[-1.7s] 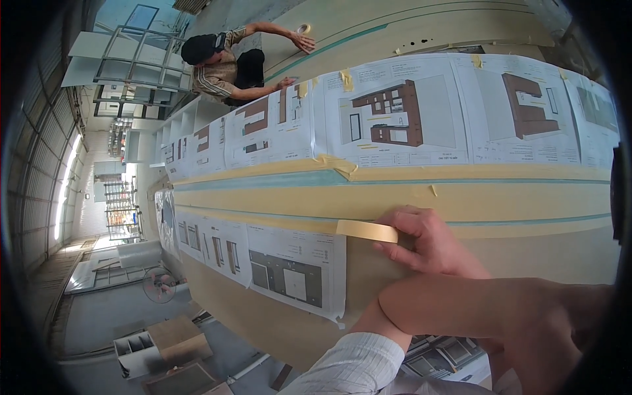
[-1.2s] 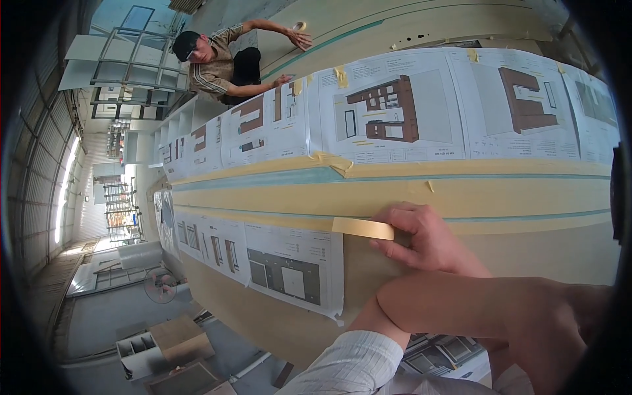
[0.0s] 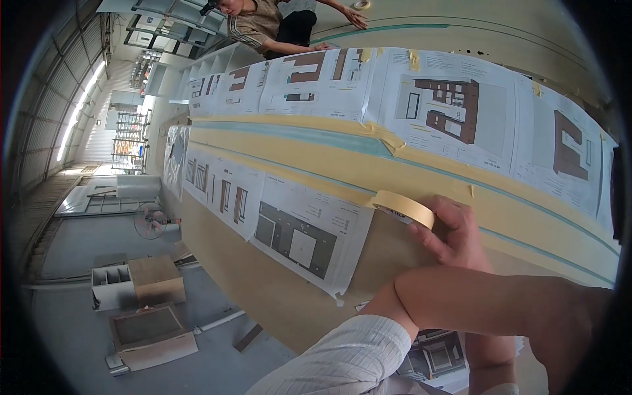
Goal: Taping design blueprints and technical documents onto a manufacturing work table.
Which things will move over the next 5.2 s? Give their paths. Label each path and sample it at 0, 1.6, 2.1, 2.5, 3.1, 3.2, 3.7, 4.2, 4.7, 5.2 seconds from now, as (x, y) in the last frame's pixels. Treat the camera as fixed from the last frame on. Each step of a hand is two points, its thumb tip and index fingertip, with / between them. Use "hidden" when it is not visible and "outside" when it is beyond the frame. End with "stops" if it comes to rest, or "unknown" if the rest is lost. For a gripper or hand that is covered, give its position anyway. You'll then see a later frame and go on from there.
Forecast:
yellow masking tape roll: (403, 209) (403, 208) (408, 209) (406, 209) (400, 204) (406, 201) (409, 202) (401, 202) (398, 196) (398, 191)
left hand: (549, 294)/(573, 243) (533, 265)/(557, 193) (534, 261)/(559, 185) (538, 251)/(560, 171) (578, 247)/(601, 146) (514, 183)/(505, 90) (254, 180)/(253, 175) (401, 257)/(398, 254) (404, 307)/(387, 299) (368, 326)/(366, 326)
right hand: (414, 232)/(416, 213) (410, 226)/(420, 216) (416, 228)/(424, 218) (414, 227)/(422, 217) (424, 219)/(430, 206) (423, 216)/(428, 204) (417, 218)/(421, 204) (409, 216)/(413, 201) (403, 214)/(410, 201) (404, 206)/(410, 193)

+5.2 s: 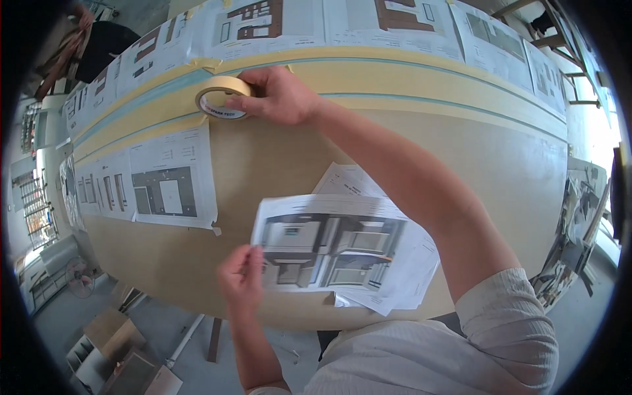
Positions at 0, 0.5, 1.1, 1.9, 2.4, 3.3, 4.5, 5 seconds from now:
yellow masking tape roll: (224, 99) (230, 90) (213, 93) (205, 90) (215, 95) (212, 95) stops
printed sheet with four interior renderings: (331, 247) (283, 236) (268, 171) (274, 160) (270, 169) (267, 166) stops
left hand: (262, 250)/(263, 252) (216, 198)/(225, 200) (267, 173)/(243, 148) (294, 161)/(272, 132) (286, 170)/(267, 141) (271, 160)/(265, 143) (262, 158)/(257, 139) (261, 155)/(257, 141)
right hand: (231, 107)/(239, 100) (232, 79)/(237, 82) (208, 89)/(211, 76) (202, 89)/(205, 71) (214, 95)/(213, 77) (207, 99)/(210, 79) (200, 103)/(209, 78) (201, 104)/(209, 79)

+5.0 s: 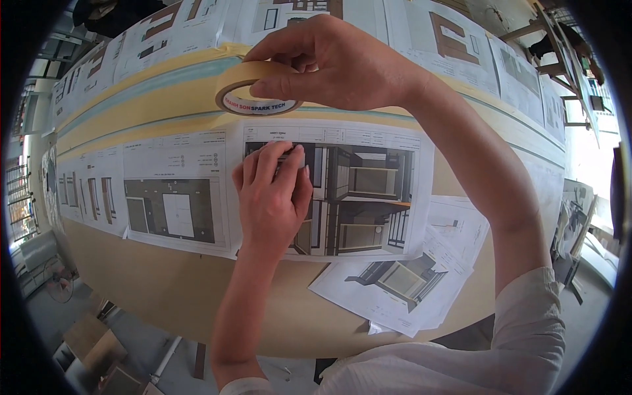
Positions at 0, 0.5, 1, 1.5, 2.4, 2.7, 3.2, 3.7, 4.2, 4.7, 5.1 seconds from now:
yellow masking tape roll: (260, 89) (259, 88) (265, 92) (268, 98) (264, 90) (264, 91) (268, 93) (270, 97) (271, 100) (287, 104) (318, 103)
left hand: (301, 172)/(299, 155) (303, 171)/(299, 152) (288, 174)/(295, 150) (283, 168)/(281, 141) (280, 169)/(277, 146) (278, 166)/(274, 146) (271, 167)/(271, 148) (269, 163)/(254, 139) (270, 160)/(224, 114) (272, 161)/(240, 122) (272, 161)/(241, 121)
right hand: (253, 95)/(256, 66) (255, 94)/(256, 65) (270, 94)/(263, 66) (275, 100)/(267, 73) (266, 92)/(261, 68) (267, 94)/(261, 69) (274, 94)/(266, 67) (277, 98)/(267, 71) (271, 105)/(266, 77) (284, 107)/(278, 79) (314, 107)/(307, 84)

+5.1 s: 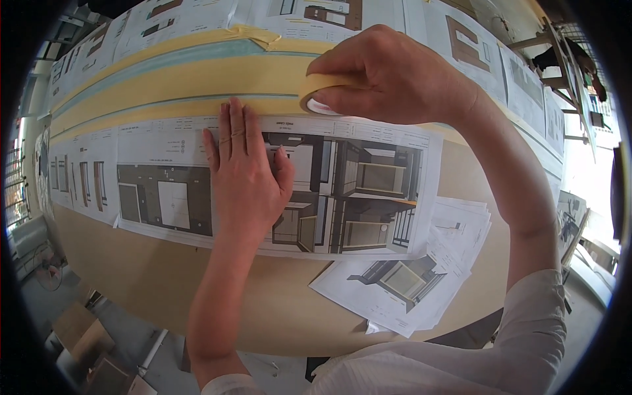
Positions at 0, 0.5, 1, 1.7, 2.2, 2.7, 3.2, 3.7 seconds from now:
yellow masking tape roll: (334, 95) (376, 112) (446, 128) (464, 119) hidden hidden hidden hidden
printed sheet with four interior renderings: (333, 190) (332, 193) (323, 191) (324, 190) (314, 186) (315, 192) stops
left hand: (277, 153)/(247, 108) (274, 154)/(247, 106) (266, 154)/(251, 105) (265, 151)/(252, 105) (251, 147)/(245, 103) stops
right hand: (329, 98)/(322, 74) (377, 123)/(367, 92) (438, 136)/(428, 110) (466, 148)/(452, 121) (466, 140)/(447, 125) (462, 140)/(444, 133) (460, 144)/(438, 135) (461, 140)/(435, 131)

